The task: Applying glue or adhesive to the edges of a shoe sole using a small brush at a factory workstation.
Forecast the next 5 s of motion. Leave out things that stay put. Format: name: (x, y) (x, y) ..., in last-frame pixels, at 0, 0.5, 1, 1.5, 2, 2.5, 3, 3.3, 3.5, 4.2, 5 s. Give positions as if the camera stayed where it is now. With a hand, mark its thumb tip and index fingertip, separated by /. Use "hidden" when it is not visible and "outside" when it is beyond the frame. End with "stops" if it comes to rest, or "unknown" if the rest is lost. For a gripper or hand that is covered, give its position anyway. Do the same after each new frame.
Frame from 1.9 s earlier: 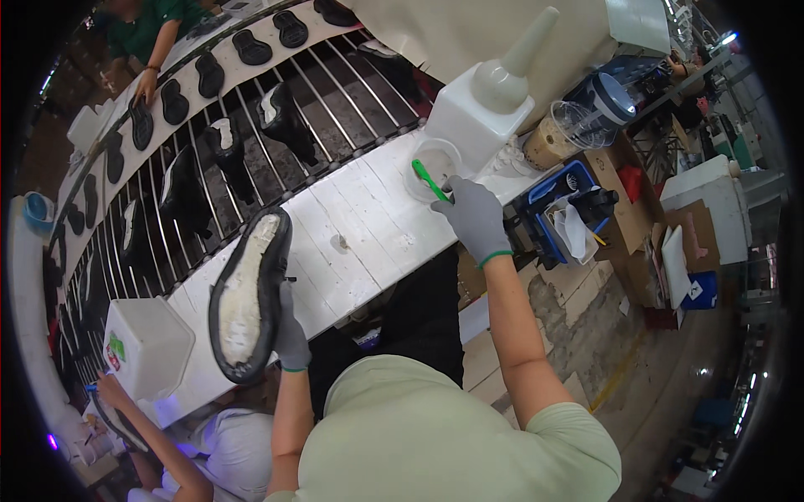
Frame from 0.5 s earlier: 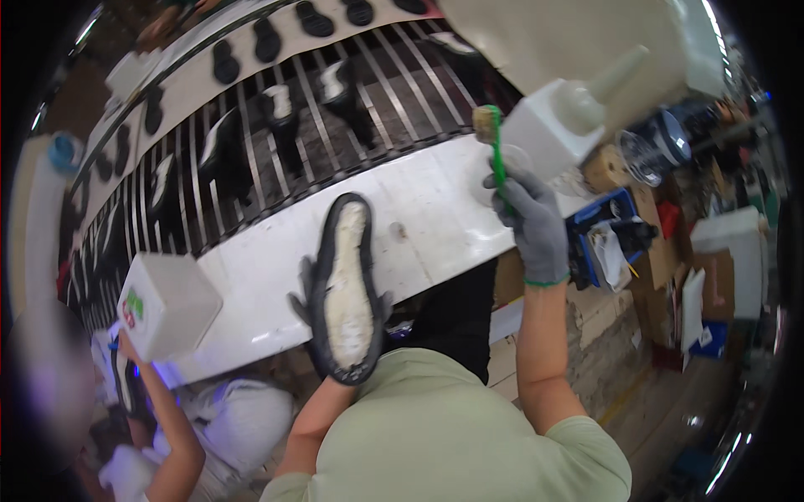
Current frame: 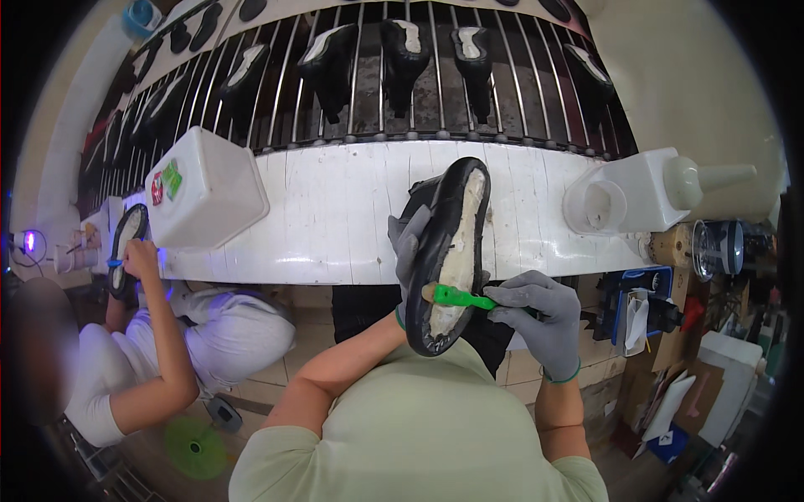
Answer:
green-handled brush: (467, 300) (490, 244) (511, 178) (494, 256) (473, 314) (496, 284) (511, 248) (510, 222) (590, 196) (601, 224) (540, 301)
black ankle boot: (448, 255) (456, 260) (457, 257) (454, 261) (451, 262) (470, 267) (482, 222) (485, 221) (442, 197) (388, 229) (483, 253)
left hand: (451, 261)/(425, 222) (462, 275)/(431, 236) (473, 272)/(447, 255) (467, 263)/(440, 237) (469, 263)/(449, 219) (463, 313)/(503, 230) (443, 270)/(485, 233) (453, 262)/(489, 219) (417, 234)/(444, 175) (357, 198)/(418, 200) (473, 225)/(478, 190)
right hand: (491, 317)/(490, 291) (507, 269)/(506, 253) (527, 202)/(529, 196) (513, 279)/(510, 263) (495, 325)/(492, 302) (528, 292)/(531, 270) (552, 259)/(547, 240) (560, 242)/(556, 220) (610, 228)/(610, 210) (606, 243)/(599, 238) (566, 317)/(567, 291)

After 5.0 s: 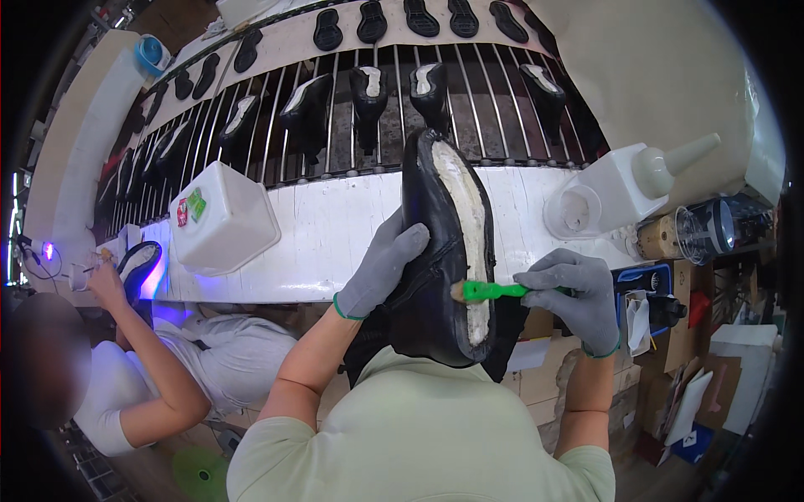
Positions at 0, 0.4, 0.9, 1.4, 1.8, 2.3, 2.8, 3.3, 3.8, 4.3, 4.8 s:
green-handled brush: (496, 290) (511, 234) (520, 148) (519, 211) (515, 262) (509, 240) (507, 308) (509, 295) (507, 283) (508, 266) (501, 223)
black ankle boot: (442, 254) (457, 259) (470, 263) (469, 266) (457, 260) (455, 250) (455, 264) (458, 315) (460, 321) (453, 300) (441, 277)
left hand: (423, 226)/(438, 203) (454, 255)/(453, 206) (474, 288)/(458, 202) (466, 274)/(466, 215) (449, 236)/(457, 211) (444, 219)/(455, 203) (446, 209)/(462, 220) (483, 258)/(511, 266) (507, 327)/(505, 330) (501, 284)/(499, 292) (444, 212)/(469, 235)
right hand: (525, 304)/(520, 278) (534, 251)/(530, 230) (546, 184)/(543, 164) (554, 225)/(543, 205) (545, 263)/(534, 241) (543, 249)/(534, 230) (540, 302)/(525, 282) (537, 294)/(525, 270) (528, 276)/(516, 259) (535, 270)/(523, 250) (532, 236)/(525, 223)

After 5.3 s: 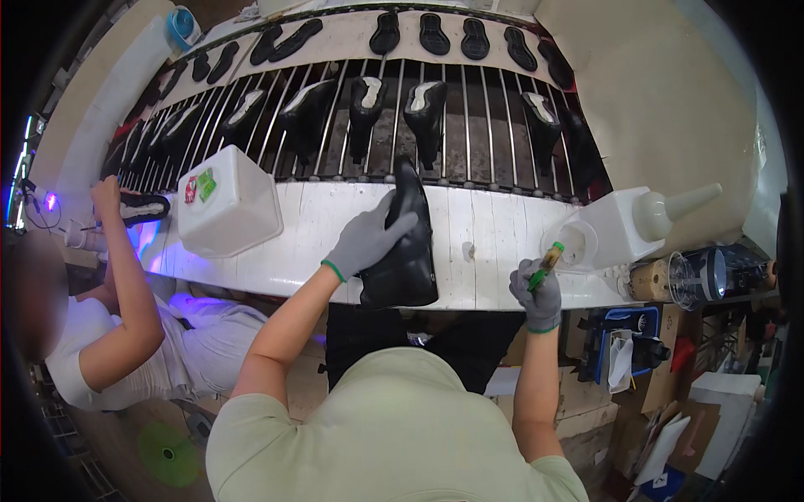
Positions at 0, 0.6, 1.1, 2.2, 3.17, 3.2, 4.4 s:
green-handled brush: (544, 267) (534, 272) (527, 267) (519, 281) (512, 286) (513, 287) (577, 256)
black ankle boot: (404, 245) (401, 243) (450, 189) (468, 113) stops
black ankle boot: (579, 148) (579, 148) (579, 148) (579, 148) (573, 136) (574, 137) (431, 236)
left hand: (414, 218)/(395, 200) (390, 306)/(388, 228) (433, 201)/(444, 196) (549, 175)/(544, 124) (565, 140)/(553, 118) (565, 141)/(555, 122) (453, 219)/(431, 206)
right hand: (532, 279)/(520, 281) (532, 280)/(521, 278) (526, 278)/(512, 275) (519, 291)/(504, 289) (509, 299)/(499, 293) (510, 299)/(499, 293) (581, 274)/(588, 274)

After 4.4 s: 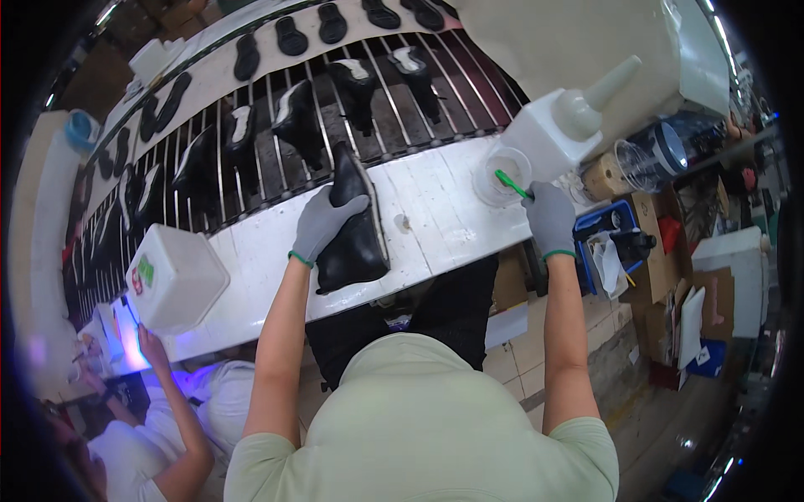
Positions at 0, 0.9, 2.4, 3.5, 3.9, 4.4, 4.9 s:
green-handled brush: (513, 184) (410, 279) (402, 214) (410, 305) (392, 255) (393, 203) (384, 222)
black ankle boot: (352, 226) (362, 277) (371, 279) (370, 292) (373, 265) (377, 245) (382, 245)
left hand: (365, 201)/(344, 196) (392, 282)/(339, 269) (403, 281)/(352, 268) (394, 285)/(357, 237) (384, 308)/(389, 230) (367, 296)/(385, 251) (370, 293)/(387, 246)
right hand: (524, 201)/(531, 198) (439, 288)/(422, 267) (428, 229)/(427, 227) (431, 308)/(414, 286) (425, 252)/(410, 231) (433, 217)/(423, 198) (427, 228)/(416, 209)

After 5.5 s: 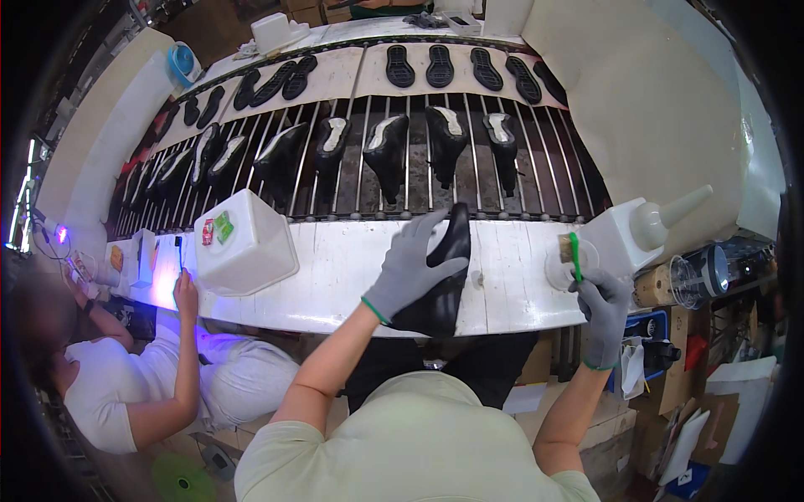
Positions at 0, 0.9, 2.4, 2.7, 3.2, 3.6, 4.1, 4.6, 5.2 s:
green-handled brush: (575, 260) (591, 272) (588, 259) (533, 307) (519, 299) (526, 259) (539, 225) (524, 286) (517, 279)
black ankle boot: (437, 282) (435, 281) (449, 282) (468, 292) (484, 299) (493, 301) (496, 300) (483, 298) (472, 286)
left hand: (457, 259)/(442, 215) (528, 395)/(537, 384) (459, 252)/(452, 253) (450, 253)/(470, 261) (475, 270)/(481, 258) (495, 308)/(479, 263) (499, 310)/(487, 258) (484, 271)/(486, 266) (470, 248)/(473, 253)
right hand: (578, 286)/(574, 280) (590, 294)/(585, 285) (588, 279)/(579, 270) (555, 324)/(550, 302) (544, 318)/(542, 296) (548, 283)/(547, 261) (564, 249)/(562, 229) (555, 289)/(546, 271) (546, 290)/(537, 274)

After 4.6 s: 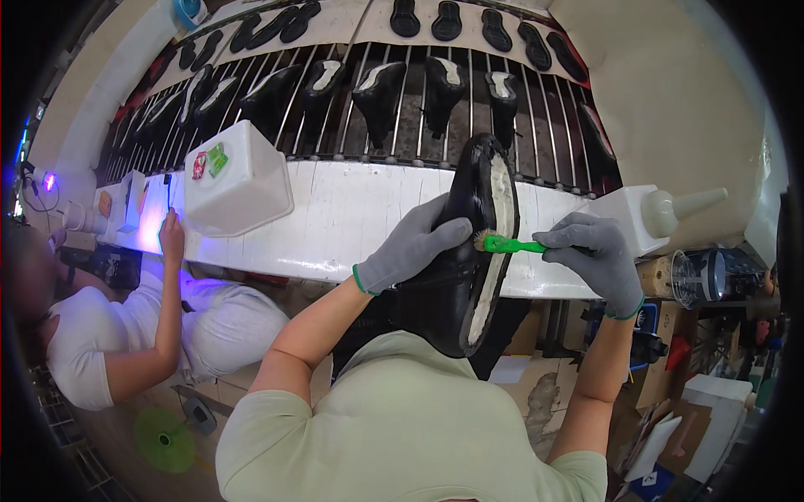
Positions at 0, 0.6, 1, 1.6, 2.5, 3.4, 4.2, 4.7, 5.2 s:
green-handled brush: (514, 246) (507, 238) (494, 299) (490, 303) (501, 304) (538, 227) (584, 237) (564, 225) (476, 239)
black ankle boot: (465, 251) (454, 237) (453, 243) (446, 307) (445, 322) (453, 240) (396, 238) (395, 184) (428, 238)
left hand: (470, 223)/(474, 220) (457, 195)/(462, 203) (457, 188)/(463, 208) (488, 256)/(507, 275) (490, 339)/(506, 335) (449, 188)/(467, 199) (411, 220)/(458, 238) (415, 213)/(397, 179) (430, 249)/(426, 229)
right hand: (548, 255)/(540, 233) (538, 255)/(530, 235) (529, 300)/(517, 280) (524, 301)/(509, 282) (527, 301)/(514, 283) (553, 250)/(550, 238) (579, 259)/(571, 248) (563, 252)/(559, 239) (478, 265)/(473, 261)

